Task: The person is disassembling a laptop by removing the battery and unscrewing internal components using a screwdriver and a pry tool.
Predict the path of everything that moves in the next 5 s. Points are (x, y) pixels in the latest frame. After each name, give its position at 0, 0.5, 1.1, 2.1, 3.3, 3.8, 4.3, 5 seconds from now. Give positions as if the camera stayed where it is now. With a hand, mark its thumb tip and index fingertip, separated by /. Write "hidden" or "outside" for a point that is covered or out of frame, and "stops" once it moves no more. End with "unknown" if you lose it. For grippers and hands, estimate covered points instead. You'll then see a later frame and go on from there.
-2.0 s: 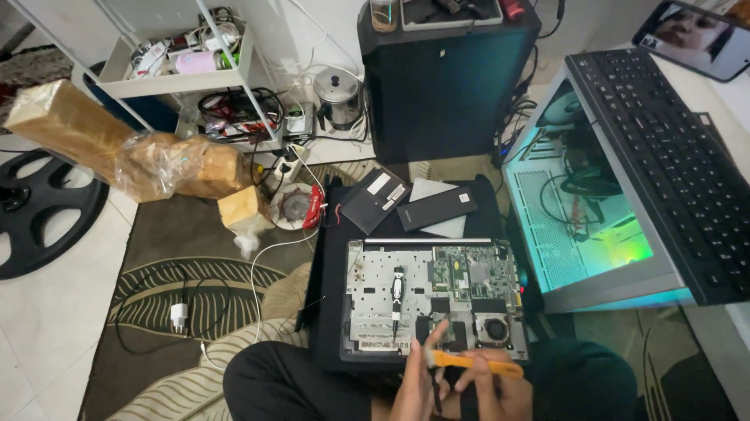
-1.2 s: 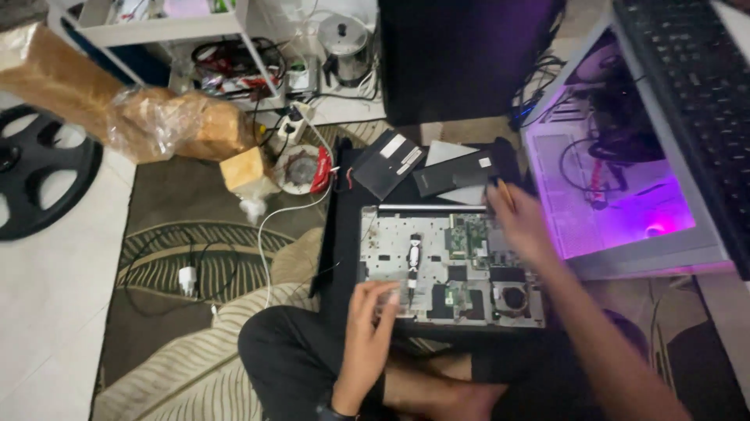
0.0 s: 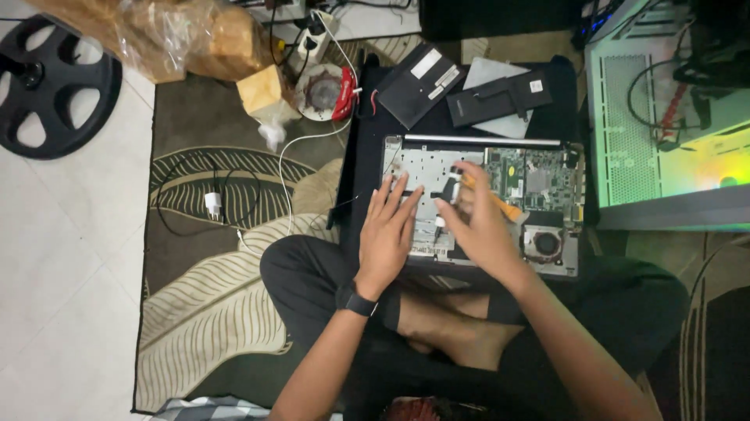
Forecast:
black and white screwdriver: (446, 201) (461, 238) (444, 263) (450, 268) stops
right hand: (440, 205)/(455, 169) (458, 244)/(477, 209) (440, 270)/(436, 261) (436, 278)/(435, 275) (437, 272)/(446, 275) (438, 272)/(450, 270) stops

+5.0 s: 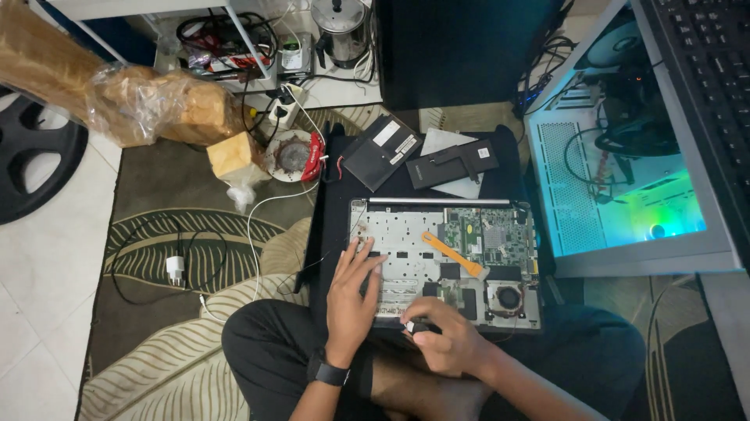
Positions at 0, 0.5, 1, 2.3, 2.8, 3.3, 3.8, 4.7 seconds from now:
left hand: (378, 272)/(387, 257) (377, 271)/(388, 259) (378, 271)/(388, 258) (379, 271)/(389, 258) (379, 271)/(390, 259) (379, 272)/(389, 258) (378, 271)/(388, 259) (390, 281)/(397, 266)

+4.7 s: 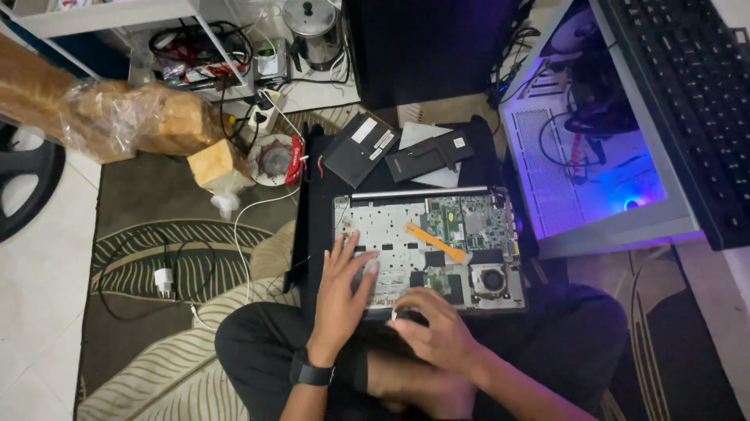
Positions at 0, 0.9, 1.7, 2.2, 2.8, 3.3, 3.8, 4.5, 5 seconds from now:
orange-handled brush: (438, 243) (438, 243) (438, 243) (438, 243) (433, 251) (436, 254) (437, 252) (487, 241) (431, 333)
black and white screwdriver: (405, 316) (476, 243) (480, 211) (465, 216) (463, 229) stops
left hand: (375, 271)/(382, 256) (426, 278)/(428, 274) (364, 166)/(361, 161) (353, 294)/(341, 286) (341, 271)/(336, 259) (345, 268)/(336, 257) (339, 261)/(331, 248) (331, 276)/(350, 283) (335, 303)/(363, 325)
right hand: (392, 325)/(394, 322) (466, 259)/(528, 217) (466, 238)/(467, 201) (453, 241)/(458, 218) (435, 258)/(443, 249) (436, 258)/(444, 251) (439, 256)/(446, 253) (466, 249)/(470, 250) (426, 319)/(412, 316)

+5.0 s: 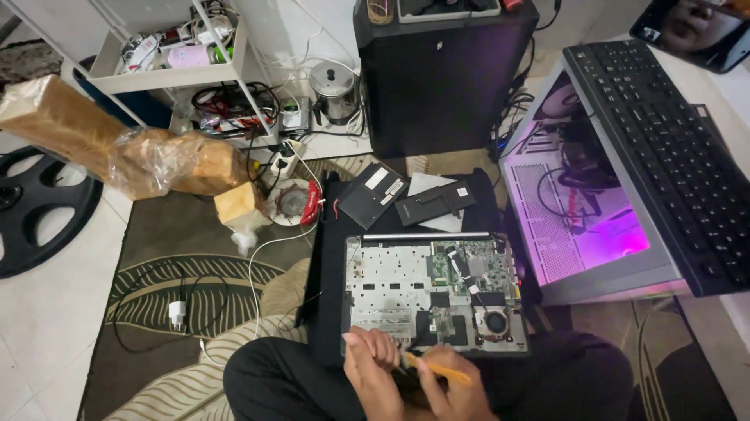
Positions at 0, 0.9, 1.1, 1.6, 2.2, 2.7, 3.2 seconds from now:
orange-handled brush: (437, 368) (472, 359) (481, 356) (485, 374) (499, 349) (485, 317) (514, 325)
black L-shaped plastic laptop part: (404, 377) (376, 351) (407, 359) (409, 337) (430, 341) (426, 348) (409, 364)
left hand: (348, 335)/(373, 357) (316, 302)/(340, 324) (380, 315)/(399, 332) (404, 346)/(422, 338) (431, 361)/(439, 342) (416, 363)/(430, 353) (412, 363)/(408, 367)
right hand: (432, 356)/(419, 352) (455, 353)/(447, 373) (467, 385)/(444, 372) (450, 363)/(465, 375) (480, 348)/(471, 359) (491, 325)/(477, 335) (516, 316)/(503, 333)

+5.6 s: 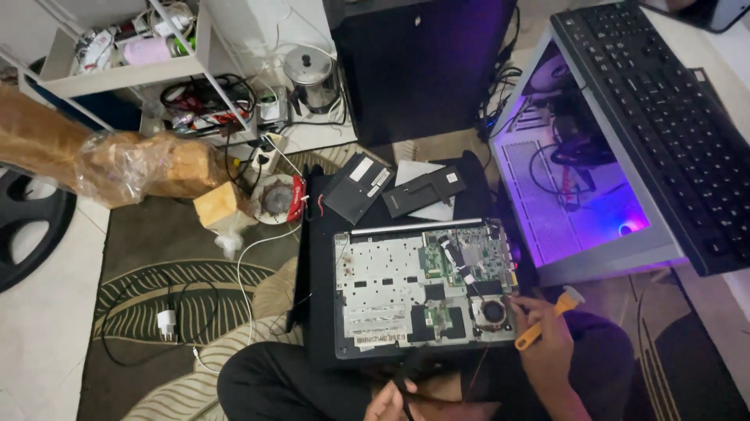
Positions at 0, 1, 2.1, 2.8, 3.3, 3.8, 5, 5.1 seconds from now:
orange-handled brush: (547, 319) (546, 318) (556, 318) (468, 294) (444, 308) (479, 286) (419, 331) (437, 326)
black L-shaped plastic laptop part: hidden (343, 356) (245, 389) (398, 307) (391, 307) (384, 296) (379, 302) (379, 308)
right hand: (514, 308)/(522, 319) (521, 306)/(526, 320) (524, 305)/(537, 315) (459, 289)/(461, 277) (435, 307)/(426, 312) (475, 279)/(470, 283) (413, 328)/(413, 345) (427, 312)/(413, 317)

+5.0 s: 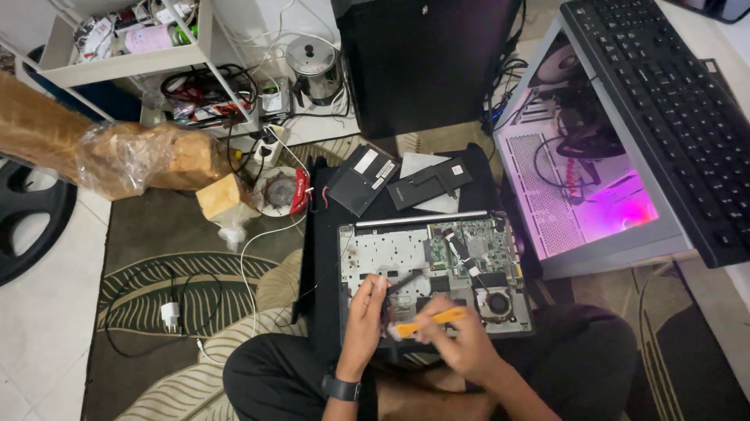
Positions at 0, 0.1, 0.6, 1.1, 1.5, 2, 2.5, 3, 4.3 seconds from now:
orange-handled brush: (427, 323) (444, 318) (448, 296) (485, 176) (443, 157) (453, 176) (520, 255) (518, 264) (402, 285)
black L-shaped plastic laptop part: (389, 292) (389, 299) (389, 308) (391, 195) (380, 188) (387, 199) stops
left hand: (383, 283)/(391, 297) (383, 283)/(392, 297) (394, 289)/(396, 308) (386, 283)/(400, 290) (386, 280)/(400, 289) (389, 282)/(403, 293) (404, 301)/(406, 283) (412, 306)/(413, 280) (395, 299)/(399, 297)
right hand: (421, 320)/(420, 336) (433, 304)/(420, 309) (423, 301)/(443, 313) (460, 174)/(471, 182) (426, 163)/(438, 157) (429, 187)/(444, 186) (500, 260)/(511, 263) (496, 269)/(509, 273) (450, 271)/(455, 244)

